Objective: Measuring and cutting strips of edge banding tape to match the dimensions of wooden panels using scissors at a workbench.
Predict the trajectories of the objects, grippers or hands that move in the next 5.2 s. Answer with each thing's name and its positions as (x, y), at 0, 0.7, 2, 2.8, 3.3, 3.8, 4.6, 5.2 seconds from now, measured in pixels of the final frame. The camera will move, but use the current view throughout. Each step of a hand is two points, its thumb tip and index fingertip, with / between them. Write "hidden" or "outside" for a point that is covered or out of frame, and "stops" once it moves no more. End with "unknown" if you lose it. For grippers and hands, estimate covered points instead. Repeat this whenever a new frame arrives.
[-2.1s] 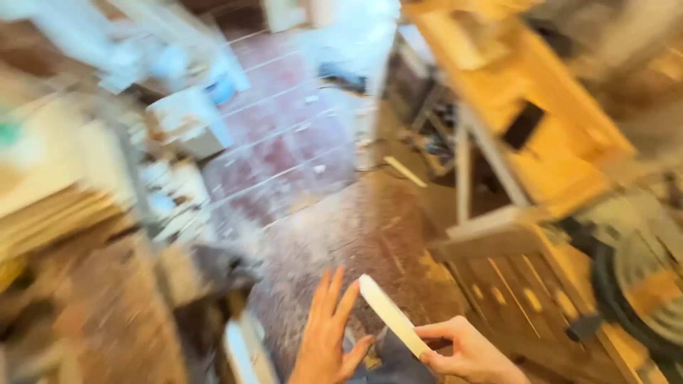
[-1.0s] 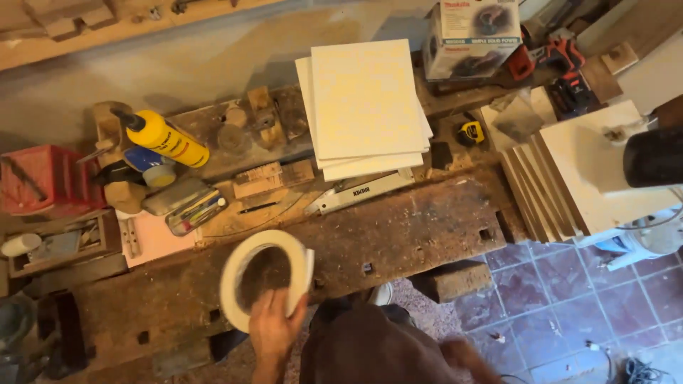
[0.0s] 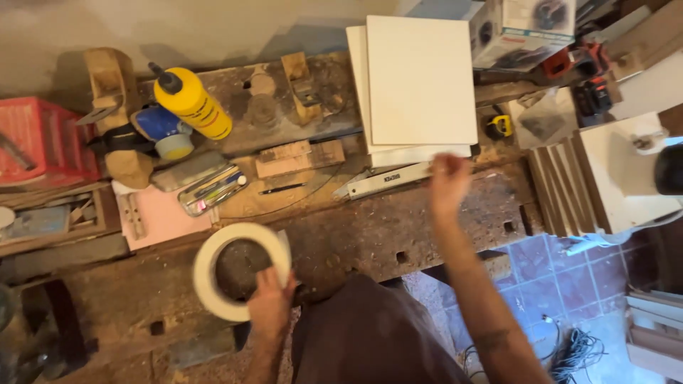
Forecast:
roll of white edge banding tape: (241, 271) (225, 277) (224, 281) (292, 287) (250, 279) (241, 271) stops
white wooden panel: (422, 80) (429, 88) (417, 240) (383, 231) stops
left hand: (293, 274)/(276, 272) (279, 279)/(259, 277) (278, 285)/(258, 288) (332, 329)/(318, 315) (295, 301)/(280, 296) (278, 314)/(271, 282) (345, 277)/(338, 277) (346, 265)/(339, 273)
right hand: (441, 156)/(444, 156) (476, 138)/(473, 143) (395, 297)/(392, 289) (344, 300)/(346, 290) (318, 291)/(321, 289) (318, 300)/(319, 299) (423, 245)/(427, 245) (439, 227)/(441, 223)

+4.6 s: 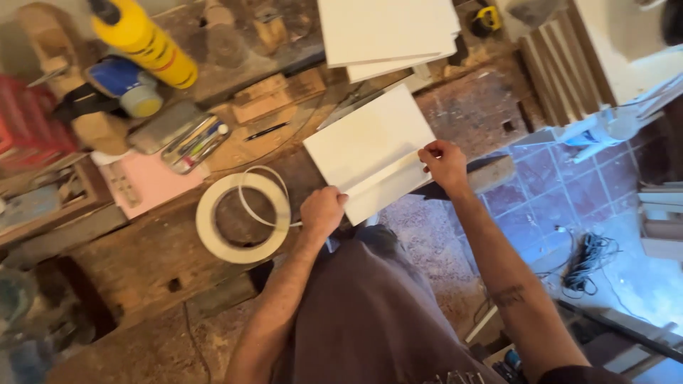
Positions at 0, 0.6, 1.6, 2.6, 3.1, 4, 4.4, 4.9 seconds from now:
cut strip of edge banding: hidden hidden hidden hidden hidden hidden (411, 141) (490, 114)
left hand: (346, 196)/(340, 200) (345, 185)/(340, 195) (337, 184)/(327, 189) (325, 191)/(324, 201) (317, 189)/(313, 200) (400, 167)/(394, 179) (378, 167)/(383, 172) (407, 172)/(408, 163)
right hand: (421, 152)/(425, 153) (436, 133)/(437, 129) (435, 127)/(438, 126) (337, 187)/(336, 185) (326, 185)/(321, 181) (401, 166)/(400, 162) (454, 124)/(451, 120) (448, 132)/(449, 116)

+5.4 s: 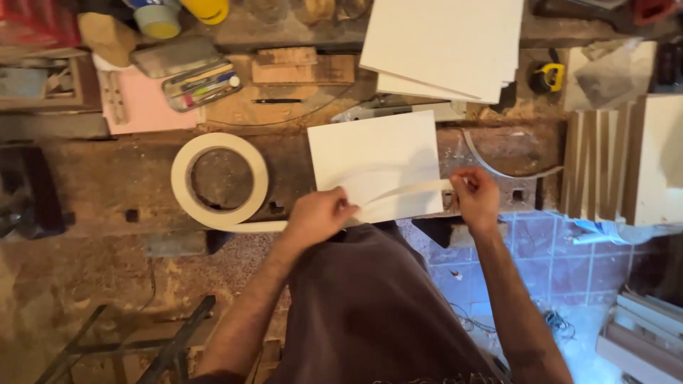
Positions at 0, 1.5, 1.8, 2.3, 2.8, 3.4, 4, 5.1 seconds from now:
roll of white edge banding tape: (219, 179) (166, 165) (172, 167) stops
scissors: hidden hidden hidden hidden (235, 188) (320, 223) (325, 251) (322, 229)
left hand: (356, 211)/(345, 207) (201, 203)/(175, 192) (110, 132)/(98, 128) outside (224, 217)/(225, 222) (315, 264)/(309, 272) (330, 287)/(320, 256) (336, 253)/(325, 241)
right hand: (455, 177)/(457, 173) (410, 182)/(404, 182) (407, 173)/(401, 174) (420, 177)/(419, 176) (445, 161)/(437, 160) (437, 147)/(440, 146) (424, 147)/(428, 146) (435, 157)/(447, 157)

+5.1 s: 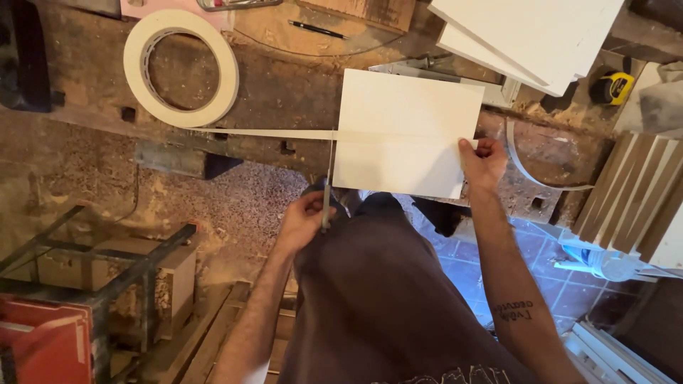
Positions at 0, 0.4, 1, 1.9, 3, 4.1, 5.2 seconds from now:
scissors: (329, 183) (331, 180) (334, 180) (315, 183) (299, 202) (326, 210) (331, 184)
cut strip of edge banding: (406, 140) (407, 140) (407, 141) (522, 177) stops
left hand: (338, 212)/(328, 198) (339, 208)/(329, 191) (342, 208)/(335, 194) (323, 215)/(314, 195) (301, 236)/(293, 203) (334, 238)/(326, 222) (336, 212)/(326, 191)
right hand: (465, 140)/(477, 144) (466, 141)/(476, 144) (470, 146)/(480, 149) (586, 201)/(579, 215) (430, 143)/(431, 135) (445, 148)/(480, 153) (444, 142)/(477, 153)

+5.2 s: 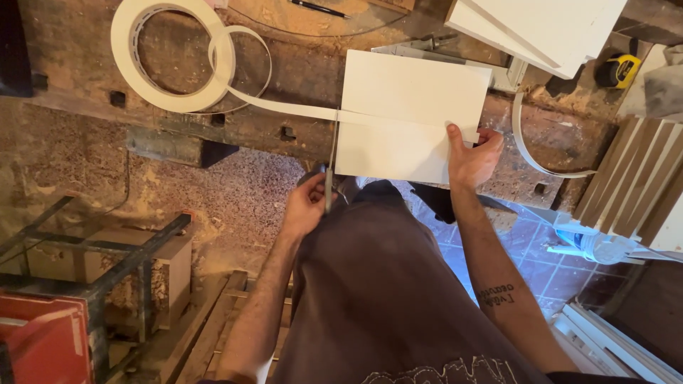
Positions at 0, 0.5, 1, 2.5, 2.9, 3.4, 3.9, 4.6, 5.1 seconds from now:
scissors: (331, 169) (332, 172) (325, 170) (237, 192) (207, 204) (335, 191) (343, 195) (404, 159) (360, 155)
cut strip of edge banding: (408, 124) (407, 128) (403, 133) (527, 161) stops
left hand: (336, 197)/(325, 176) (338, 200)/(327, 181) (332, 206)/(323, 190) (258, 219)/(239, 192) (230, 236)/(217, 210) (326, 231)/(327, 198) (346, 231)/(333, 206) (407, 189)/(399, 173) (370, 183)/(358, 170)
right hand: (447, 124)/(480, 135) (449, 124)/(480, 133) (479, 139)/(488, 141) (299, 152)/(305, 138) (247, 153)/(243, 141) (474, 133)/(478, 122) (477, 119)/(485, 108) (472, 114)/(478, 103) (472, 114)/(479, 103)

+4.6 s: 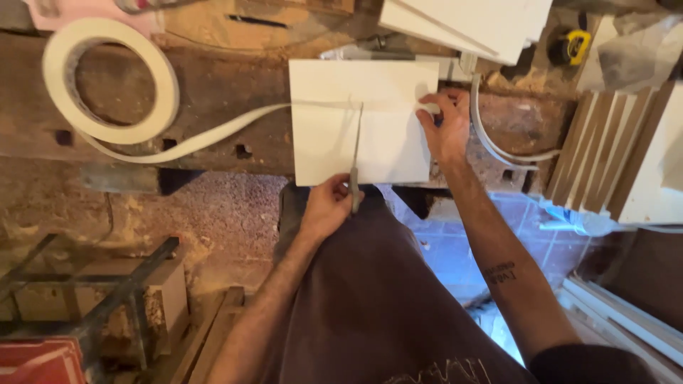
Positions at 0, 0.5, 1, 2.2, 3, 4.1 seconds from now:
scissors: (355, 165) (312, 166) (311, 169) (286, 162) (278, 175) (269, 179)
cut strip of edge banding: (495, 145) (495, 145) (495, 145) (495, 145) (495, 145) (523, 110)
cut strip of edge banding: (492, 147) (492, 147) (492, 147) (492, 147) (492, 147) (523, 110)
cut strip of edge banding: (487, 148) (487, 148) (487, 148) (487, 148) (487, 148) (523, 110)
cut strip of edge banding: hidden hidden hidden (356, 111) (438, 130) (522, 110)
left hand: (361, 196)/(354, 180) (324, 194)/(313, 182) (326, 197)/(315, 184) (296, 189)/(289, 174) (290, 205)/(282, 189) (284, 211)/(271, 193)
right hand: (420, 112)/(423, 100) (420, 111)/(424, 101) (405, 124)/(414, 101) (319, 129)/(286, 111) (393, 141)/(402, 138) (518, 132)/(534, 124)

